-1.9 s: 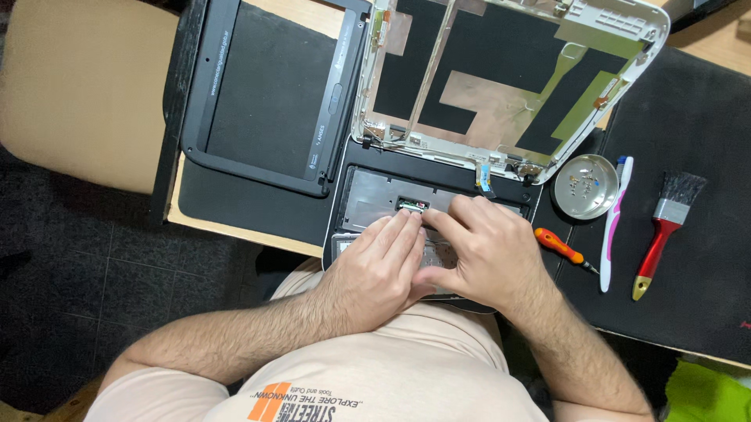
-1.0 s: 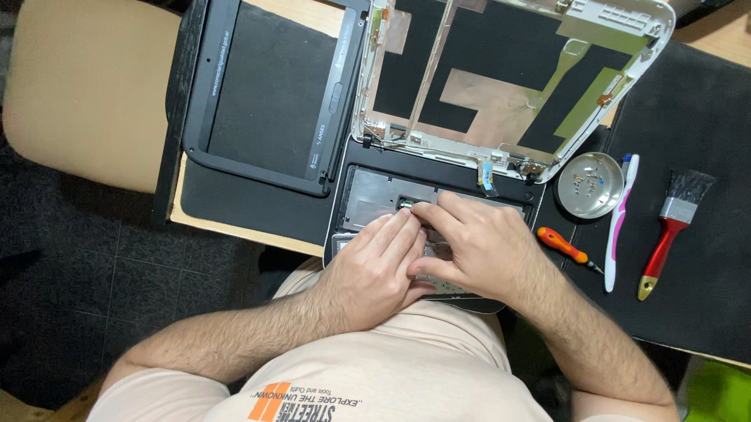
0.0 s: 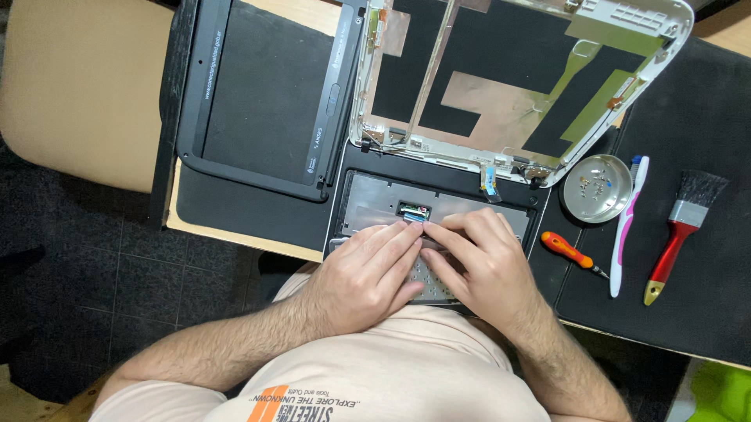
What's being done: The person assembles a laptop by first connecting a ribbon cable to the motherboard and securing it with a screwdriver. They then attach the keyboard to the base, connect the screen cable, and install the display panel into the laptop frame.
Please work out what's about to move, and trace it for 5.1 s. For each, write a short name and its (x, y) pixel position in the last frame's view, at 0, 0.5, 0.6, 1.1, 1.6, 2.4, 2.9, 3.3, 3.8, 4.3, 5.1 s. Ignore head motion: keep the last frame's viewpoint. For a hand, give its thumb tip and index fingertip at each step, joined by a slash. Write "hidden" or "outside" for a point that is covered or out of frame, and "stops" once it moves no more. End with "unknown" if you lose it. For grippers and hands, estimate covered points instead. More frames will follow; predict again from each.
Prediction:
left hand: (426, 282)/(422, 241) (431, 283)/(423, 239) (434, 284)/(422, 238) (438, 287)/(422, 237) (439, 290)/(422, 238) stops
right hand: (427, 246)/(424, 229) (430, 242)/(425, 227) (430, 240)/(425, 225) (432, 240)/(427, 226) (441, 244)/(438, 231) (435, 238)/(428, 221) (427, 228)/(419, 219) (438, 224)/(423, 214) (430, 227)/(418, 219) (425, 230)/(418, 218) (435, 233)/(431, 221)

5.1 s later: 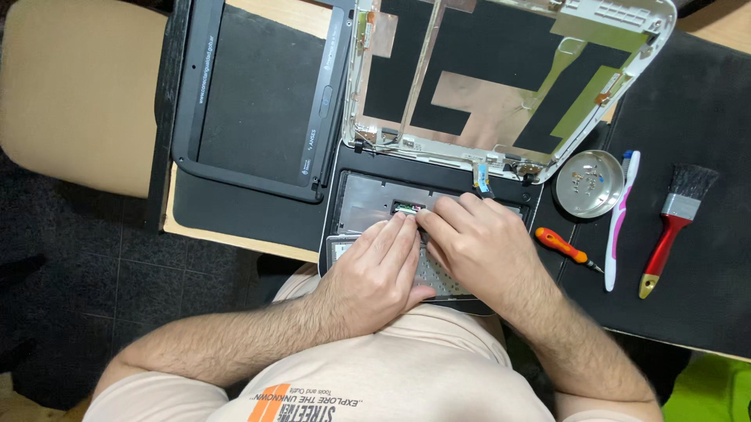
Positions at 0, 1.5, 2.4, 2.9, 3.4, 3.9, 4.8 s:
orange-handled screwdriver: (566, 247) (463, 170) (450, 188) (450, 190) (454, 191) (463, 190) (453, 193)
right hand: (430, 232)/(425, 219) (442, 190)/(458, 146) (423, 200)/(448, 176) (422, 201)/(446, 180) (424, 201)/(449, 181) (431, 195)/(459, 182) (419, 202)/(449, 184)

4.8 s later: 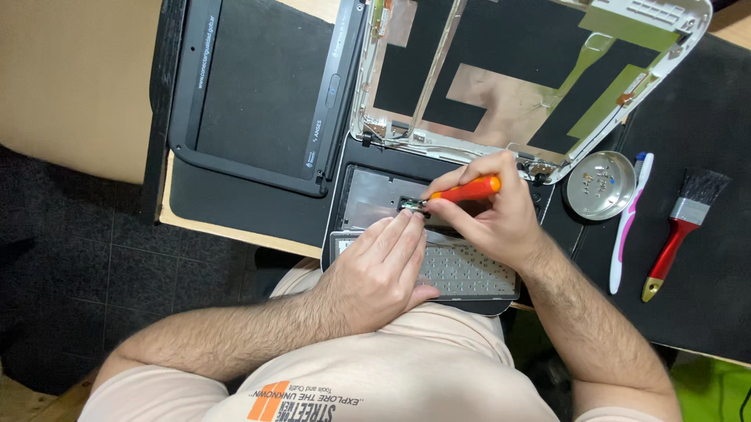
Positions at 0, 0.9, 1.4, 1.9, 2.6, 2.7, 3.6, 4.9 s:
orange-handled screwdriver: (465, 191) (468, 196) (478, 200) (612, 302) stops
black laptop keyboard: (425, 266) (425, 266) (425, 266) (426, 269) (450, 234) (449, 238) (441, 224) (441, 225)
left hand: (442, 289)/(425, 231) (443, 289)/(424, 231) (445, 290)/(425, 231) (346, 315)/(367, 273) (351, 221)/(374, 211) (351, 200)/(377, 192) (408, 232)/(395, 172) (413, 238)/(401, 183)
right hand: (429, 199)/(461, 182) (430, 198)/(464, 186) (433, 202)/(465, 187) (563, 269)/(573, 275) (550, 250)/(570, 226) (569, 254)/(581, 220) (496, 240)/(518, 200) (485, 251)/(545, 202)

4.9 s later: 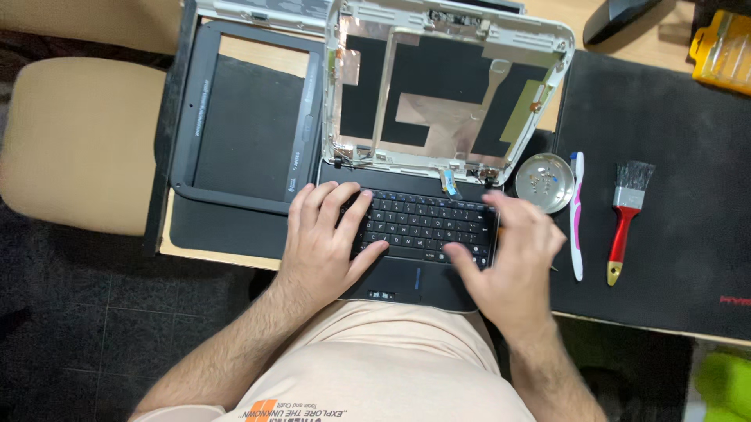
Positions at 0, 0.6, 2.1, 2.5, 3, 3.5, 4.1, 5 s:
left hand: (386, 242)/(370, 194) (385, 246)/(370, 200) (385, 245)/(352, 208) (394, 262)/(374, 231) (402, 246)/(387, 225) (404, 244)/(390, 215) (411, 283)/(390, 204) (344, 241)/(329, 250)
right hand: (448, 245)/(490, 195) (444, 265)/(481, 261) (453, 258)/(468, 279) (415, 259)/(452, 260) (419, 253)/(451, 253) (421, 257)/(452, 267) (402, 289)/(431, 210) (537, 246)/(535, 232)

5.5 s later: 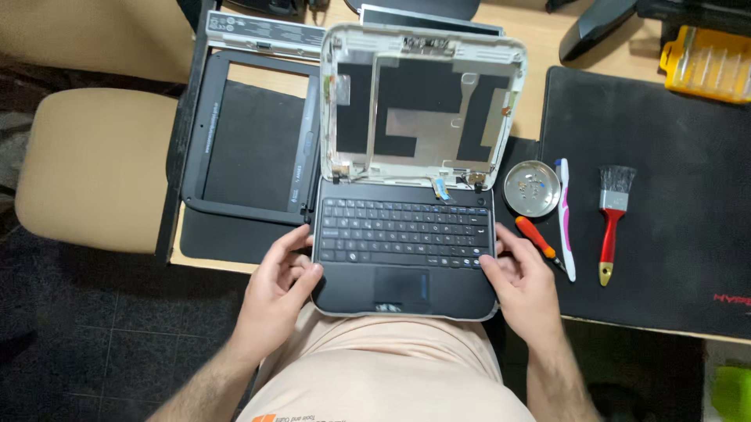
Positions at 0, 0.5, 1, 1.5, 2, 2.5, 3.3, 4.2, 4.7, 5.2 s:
black laptop keyboard: (404, 233) (406, 258) (402, 305) (403, 319) (410, 297) (406, 302) (399, 338) stops
open white and black laptop: (406, 188) (411, 202) (405, 251) (402, 270) (403, 263) (403, 263) (395, 295) (397, 287) stops
LCD display panel: (432, 20) (432, 20) (432, 20) (432, 20) (432, 20) (432, 20) (432, 20) (432, 20) (441, 55) (454, 60)
left hand: (316, 268)/(308, 229) (301, 273)/(307, 236) (297, 322)/(304, 283) (320, 325)/(302, 287) (312, 295)/(311, 265) (286, 322)/(312, 268) (278, 328)/(307, 290) (389, 141)/(377, 121) (391, 75)/(356, 57) (345, 108)/(345, 56)
right hand: (486, 260)/(496, 227) (493, 295)/(509, 240) (493, 337)/(496, 276) (515, 323)/(492, 289) (501, 299)/(490, 280) (488, 301)/(488, 284) (488, 325)/(485, 317) (490, 137)/(493, 130) (482, 118)/(515, 79) (500, 128)/(518, 135)

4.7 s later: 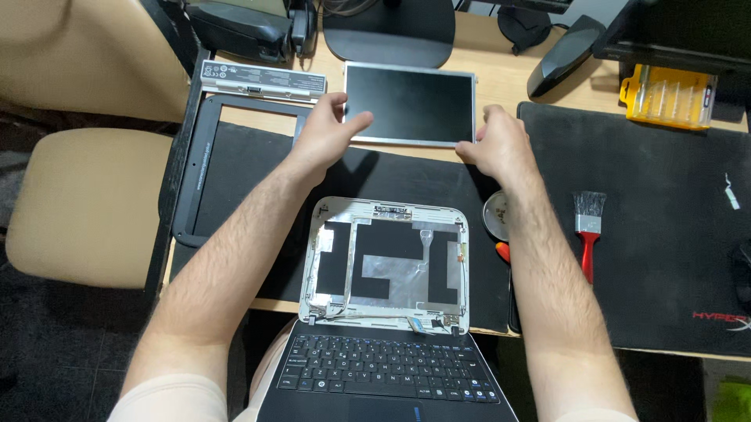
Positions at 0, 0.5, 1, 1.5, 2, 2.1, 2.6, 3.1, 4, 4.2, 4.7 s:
black laptop keyboard: (386, 367) (386, 367) (386, 367) (386, 367) (386, 367) (386, 367) (386, 367) (386, 367) (450, 392) (449, 393) hidden
open white and black laptop: (383, 328) (383, 328) (383, 328) (383, 328) (383, 328) (383, 328) (383, 328) (383, 328) (380, 303) (380, 301) (384, 267)
LCD display panel: (410, 105) (411, 120) (395, 337) (391, 339) (411, 277) (416, 286) (430, 377) (403, 356) (383, 348) (385, 347) (382, 315)
screen cable with blue tape: (415, 325) (415, 325) (415, 325) (415, 325) (415, 325) (415, 325) (411, 320) (409, 292) (409, 299) stops
left hand: (372, 115)/(341, 98) (328, 149)/(327, 103) (300, 333)/(316, 336) (299, 333)/(315, 336) (312, 271)/(325, 269) (307, 280)/(332, 274) (391, 320)/(413, 315) (407, 295)/(404, 292) (298, 313)/(301, 286) (295, 316)/(298, 279) (299, 284)/(306, 260)
right hand: (459, 151)/(488, 115) (474, 161)/(491, 167) (469, 347)/(468, 321) (468, 340)/(467, 329) (528, 291)/(530, 288) (495, 316)/(517, 274) outside/(492, 384) (474, 374)/(458, 363) (456, 367)/(448, 349) (458, 367)/(451, 348) (448, 344)/(449, 322)

